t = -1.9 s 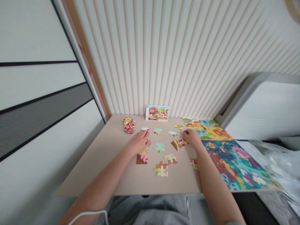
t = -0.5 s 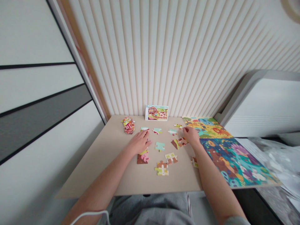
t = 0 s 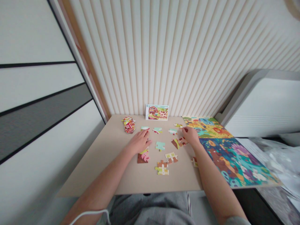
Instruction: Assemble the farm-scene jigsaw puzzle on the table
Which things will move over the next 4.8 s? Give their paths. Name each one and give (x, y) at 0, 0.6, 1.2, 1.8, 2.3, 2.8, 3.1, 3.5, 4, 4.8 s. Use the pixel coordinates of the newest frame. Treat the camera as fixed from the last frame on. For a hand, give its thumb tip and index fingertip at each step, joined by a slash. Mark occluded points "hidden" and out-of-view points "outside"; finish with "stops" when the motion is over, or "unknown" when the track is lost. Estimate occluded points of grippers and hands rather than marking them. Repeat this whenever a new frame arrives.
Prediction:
dark red puzzle piece: (182, 129) (181, 130) (189, 125) (209, 130) (205, 128) (201, 128) (199, 127) (196, 127) (193, 127) (190, 128)
red and yellow barn puzzle piece: (129, 128) (129, 128) (129, 128) (129, 128) (129, 128) (128, 127) (128, 127) (127, 127) (125, 127) (137, 131)
left hand: (151, 141)/(151, 133) (151, 141)/(151, 133) (151, 139)/(153, 138) (151, 138)/(152, 138) (150, 138)/(152, 137) (133, 131)/(133, 125) (133, 131)/(131, 124) (131, 131)/(128, 123) (129, 132)/(122, 124) (138, 136)/(137, 126)
right hand: (183, 129)/(182, 131) (181, 130)/(180, 132) (188, 125)/(186, 126) (215, 123)/(215, 126) (209, 122)/(209, 124) (204, 121)/(204, 123) (201, 120)/(201, 122) (197, 121)/(196, 122) (194, 121)/(194, 122) (191, 121)/(190, 123)

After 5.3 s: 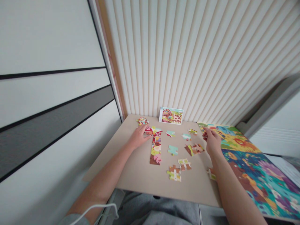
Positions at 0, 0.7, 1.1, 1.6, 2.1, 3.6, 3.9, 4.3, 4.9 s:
dark red puzzle piece: (205, 136) (203, 135) (202, 136) (197, 135) hidden (133, 136) stops
red and yellow barn puzzle piece: (150, 131) (150, 134) (142, 141) (141, 143) stops
pink pig corner puzzle piece: hidden hidden hidden hidden hidden (139, 125) (144, 131) (151, 151) (147, 170)
left hand: (151, 136)/(151, 124) (152, 140)/(152, 131) (143, 143)/(144, 137) (140, 133)/(138, 127) (139, 133)/(137, 130) (133, 123)/(133, 123) (139, 125)/(140, 127) (138, 130)/(139, 126) (144, 131)/(142, 125)
right hand: (206, 128)/(204, 129) (204, 128)/(202, 129) (202, 129)/(200, 129) (197, 130)/(195, 131) (156, 127)/(155, 128) (144, 134)/(147, 138) (144, 127)/(143, 125) (151, 150)/(153, 148) (151, 134)/(150, 135)

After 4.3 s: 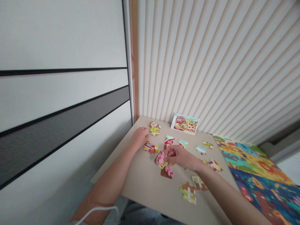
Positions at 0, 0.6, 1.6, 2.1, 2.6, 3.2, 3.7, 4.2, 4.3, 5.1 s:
pink pig corner puzzle piece: (161, 159) (154, 180) stops
lime green puzzle piece: (154, 131) (154, 131) (143, 130) (148, 130) (144, 128) (145, 133) (144, 132) (144, 130) (144, 131) hidden
cow-patterned puzzle piece: hidden hidden (156, 131) (158, 125) (152, 141) (152, 141) hidden hidden hidden hidden
left hand: (149, 134)/(151, 130) (154, 135)/(153, 129) (140, 132)/(143, 129) (147, 126)/(146, 131) (141, 125)/(141, 130) (144, 129)/(144, 133) (145, 130)/(144, 132) (145, 131)/(144, 129) (145, 131)/(144, 128) (154, 130)/(154, 127)
right hand: (164, 160)/(165, 157) (162, 140)/(161, 142) (159, 132)/(162, 135) (158, 125)/(158, 127) (157, 133)/(157, 129) (160, 137)/(159, 135) (156, 131)/(158, 128) (157, 130)/(159, 130) (157, 129)/(159, 129) (159, 129)/(162, 135)

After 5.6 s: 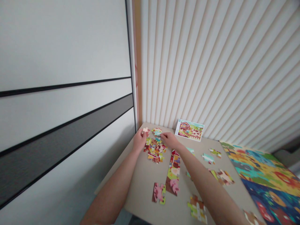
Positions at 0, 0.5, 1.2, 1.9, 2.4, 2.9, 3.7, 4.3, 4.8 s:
pale blue and green puzzle piece: (157, 132) (158, 133) (162, 135) (161, 138) (161, 144) stops
orange roof and sky puzzle piece: hidden hidden (158, 136) hidden hidden (153, 136) (146, 131) (146, 131) (150, 130)
left hand: (145, 132)/(146, 131) (147, 137)/(146, 131) (147, 137)/(149, 133) (155, 141)/(154, 137) (157, 141)/(156, 140) (150, 134)/(151, 138) (144, 133)/(145, 130) (145, 133)/(146, 130) (149, 132)/(150, 130)
right hand: (161, 135)/(162, 140) (159, 137)/(160, 134) (162, 141)/(162, 136) (161, 134)/(160, 133) (161, 136)/(161, 133) (162, 136)/(164, 133) (157, 132)/(160, 129) (168, 127)/(170, 125) (168, 132)/(167, 128)

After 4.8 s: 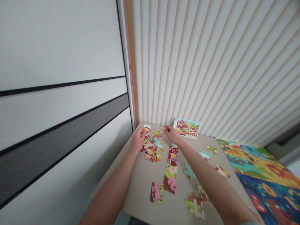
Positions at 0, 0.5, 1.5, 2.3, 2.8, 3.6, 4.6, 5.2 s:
orange roof and sky puzzle piece: (147, 129) (186, 143) (188, 148) (186, 148) (178, 147) (177, 147) (181, 148) (181, 148)
left hand: (146, 131)/(147, 129) (176, 154)/(180, 145) (176, 159)/(179, 154) (176, 159)/(178, 155) (176, 159)/(178, 152) (178, 158)/(179, 151) stops
right hand: (165, 131)/(164, 127) (191, 144)/(188, 141) (195, 153)/(191, 151) (187, 152)/(185, 146) (182, 152)/(177, 148) (182, 153)/(177, 150) (193, 153)/(187, 148) (192, 155)/(185, 151)

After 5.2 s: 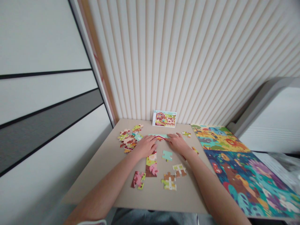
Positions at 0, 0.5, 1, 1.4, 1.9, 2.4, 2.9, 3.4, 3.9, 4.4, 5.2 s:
pale blue cloud puzzle piece: (181, 140) (181, 140) (180, 139) (176, 138) (174, 137) (174, 137) (175, 138) (175, 138) (176, 138) (176, 137) (188, 136)
right hand: (170, 142)/(164, 140) (187, 135)/(182, 131) (181, 142)/(179, 137) (179, 142)/(175, 137) (178, 142)/(173, 139) (177, 141)/(174, 139) (194, 137)/(190, 135) (189, 137)/(187, 132) (179, 141)/(178, 135) (178, 141)/(177, 134) (189, 138)/(188, 135)

